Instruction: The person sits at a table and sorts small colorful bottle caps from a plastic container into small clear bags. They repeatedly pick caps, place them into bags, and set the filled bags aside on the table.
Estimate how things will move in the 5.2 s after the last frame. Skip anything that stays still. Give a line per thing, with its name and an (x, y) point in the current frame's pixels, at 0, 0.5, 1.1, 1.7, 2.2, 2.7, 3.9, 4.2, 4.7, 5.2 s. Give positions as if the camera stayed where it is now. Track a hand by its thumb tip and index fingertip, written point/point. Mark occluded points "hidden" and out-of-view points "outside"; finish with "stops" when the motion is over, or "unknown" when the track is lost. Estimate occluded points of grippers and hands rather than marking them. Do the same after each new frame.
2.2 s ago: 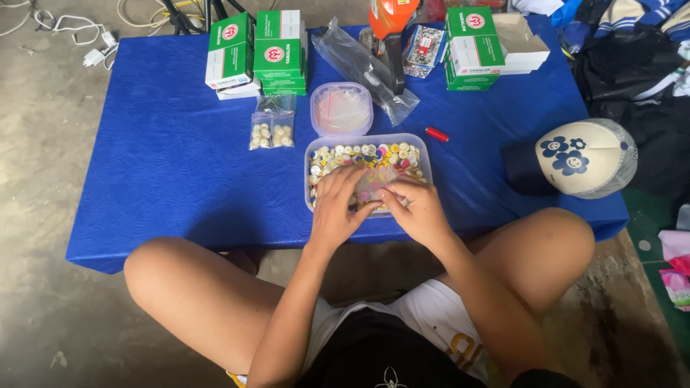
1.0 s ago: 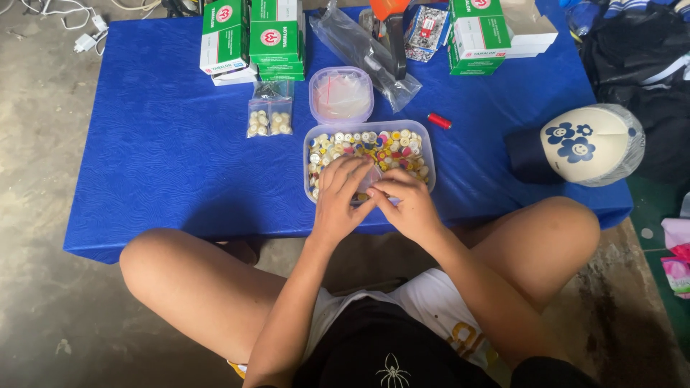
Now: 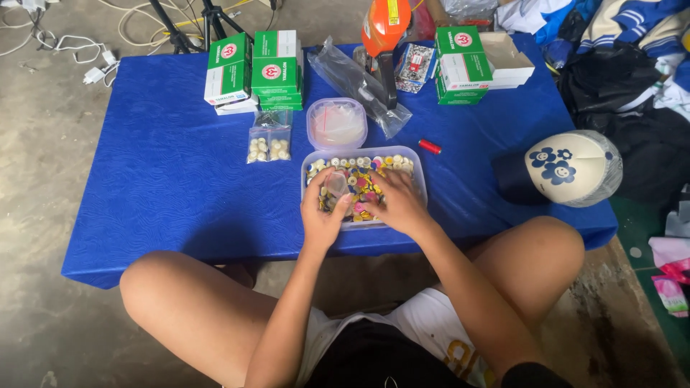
small clear zip bag: (336, 188) (319, 185) (319, 187) (325, 187) (320, 185) (318, 184) (353, 198) (352, 196) (329, 184) (324, 188)
small white bottle cap: hidden hidden hidden (370, 161) (368, 166) (359, 186) (360, 191) hidden hidden hidden
left hand: (348, 193)/(331, 167) (307, 180)/(301, 165) (307, 181)/(302, 166) (319, 179)/(310, 164) (320, 181)/(304, 166) (319, 180)/(299, 168) (371, 206)/(357, 178) (369, 205)/(356, 178) (339, 184)/(328, 169) (297, 177)/(312, 158)
right hand: (366, 206)/(369, 173) (375, 183)/(370, 173) (359, 203)/(355, 190) (373, 169)/(365, 162) (369, 169)/(362, 165) (361, 187)/(352, 185) (367, 189)/(362, 188) (365, 190)/(359, 192) (372, 190)/(371, 179) (369, 183)/(371, 168)

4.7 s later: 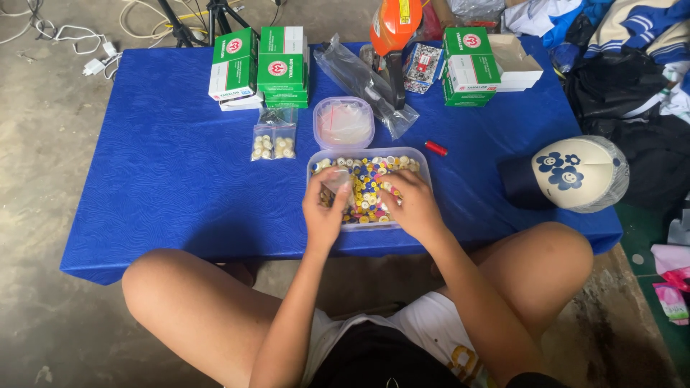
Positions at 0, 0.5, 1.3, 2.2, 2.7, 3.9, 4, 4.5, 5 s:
small clear zip bag: (337, 183) (332, 187) (369, 170) (363, 169) (359, 166) (353, 160) (353, 159) (354, 160) (354, 169)
orange bottle on black stand: (396, 29) (396, 29) (396, 29) (395, 25) (405, 38) outside outside (564, 21) (559, 25)
left hand: (347, 184)/(337, 168) (305, 176)/(320, 157) (370, 194)/(365, 199) (364, 191)/(357, 201) (362, 187)/(355, 197) (357, 182)/(356, 192) (357, 181)/(356, 193) (357, 181)/(359, 185) (358, 188)/(360, 189)
right hand: (380, 191)/(379, 180) (377, 183)/(379, 169) (405, 123)/(404, 123) (386, 80)/(387, 86) (390, 88)/(390, 93) (519, 36)/(525, 19) (552, 40)/(560, 36) (553, 73)/(563, 75) (550, 75)/(557, 78)

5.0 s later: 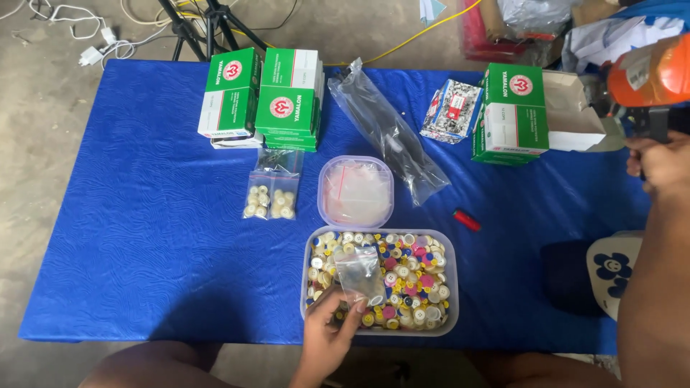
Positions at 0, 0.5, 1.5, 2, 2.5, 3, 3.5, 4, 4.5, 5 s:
orange bottle on black stand: (652, 80) (659, 90) (666, 93) (678, 87) stops
stack of small patterned packs: (453, 111) (453, 111) (453, 111) (453, 111) (451, 102) (418, 103) (384, 102) stops
stack of green and white boxes: (513, 112) (513, 112) (513, 112) (513, 112) (513, 112) (513, 112) (513, 112) (511, 110) (499, 107) (450, 98)
right hand: (625, 138)/(635, 144) (638, 145)/(645, 151) (648, 148)/(642, 151) (593, 117)/(610, 112) (423, 119)/(467, 93) (398, 129)/(425, 106) (402, 105)/(415, 95) (468, 145)/(551, 128) (465, 145)/(519, 127) (420, 142)/(470, 116)

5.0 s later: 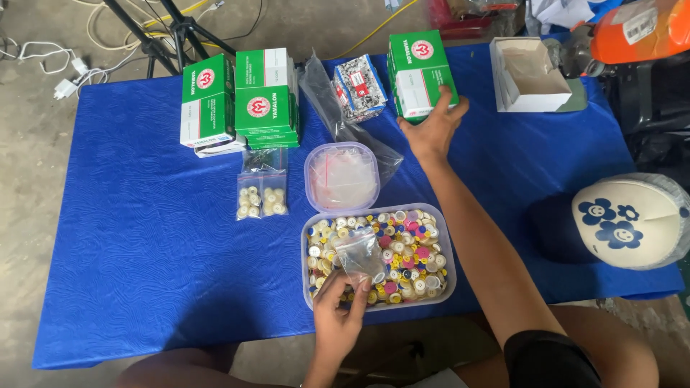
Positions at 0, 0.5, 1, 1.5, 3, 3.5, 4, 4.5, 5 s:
small clear zip bag: (359, 254) (361, 256) (363, 255) (380, 258) (380, 281) (372, 289) (374, 290) (373, 284) (362, 287)
open white cardboard box: (528, 74) (529, 74) (487, 72) (493, 82) stops
left hand: (366, 282)/(367, 284) (368, 283)/(368, 286) (368, 282)/(369, 283) (376, 283)/(375, 284) (370, 298)/(366, 255) (390, 302)/(377, 263) (390, 295)/(378, 261) (382, 294)/(375, 262) (374, 292)/(368, 272)
right hand: (399, 122)/(442, 89) (512, 101)/(543, 82) (479, 104)/(495, 94) (461, 140)/(462, 119) (400, 267)/(400, 260) (378, 276)/(374, 272) (379, 275)/(383, 265) (365, 297)/(367, 284) (364, 287)/(363, 268)

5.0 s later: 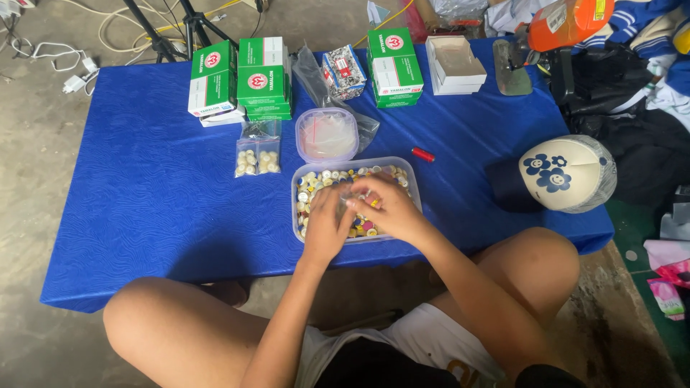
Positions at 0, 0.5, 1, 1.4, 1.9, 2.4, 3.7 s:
small clear zip bag: (347, 202) (314, 190) (315, 197) (336, 198) (351, 201) (340, 205) (340, 196)
small white bottle cap: hidden (373, 194) (383, 192) (376, 174) (353, 198) hidden hidden
left hand: (357, 204)/(352, 189) (310, 186)/(309, 164) (303, 186)/(315, 169) (347, 198)/(333, 170) (366, 212)/(354, 183) (346, 199)/(327, 194) (342, 202)/(345, 200)
right hand: (348, 201)/(347, 188) (370, 200)/(364, 187) (378, 196)/(373, 190) (382, 178)/(376, 167) (359, 191)/(347, 181) (348, 223)/(344, 182) (360, 216)/(358, 200)

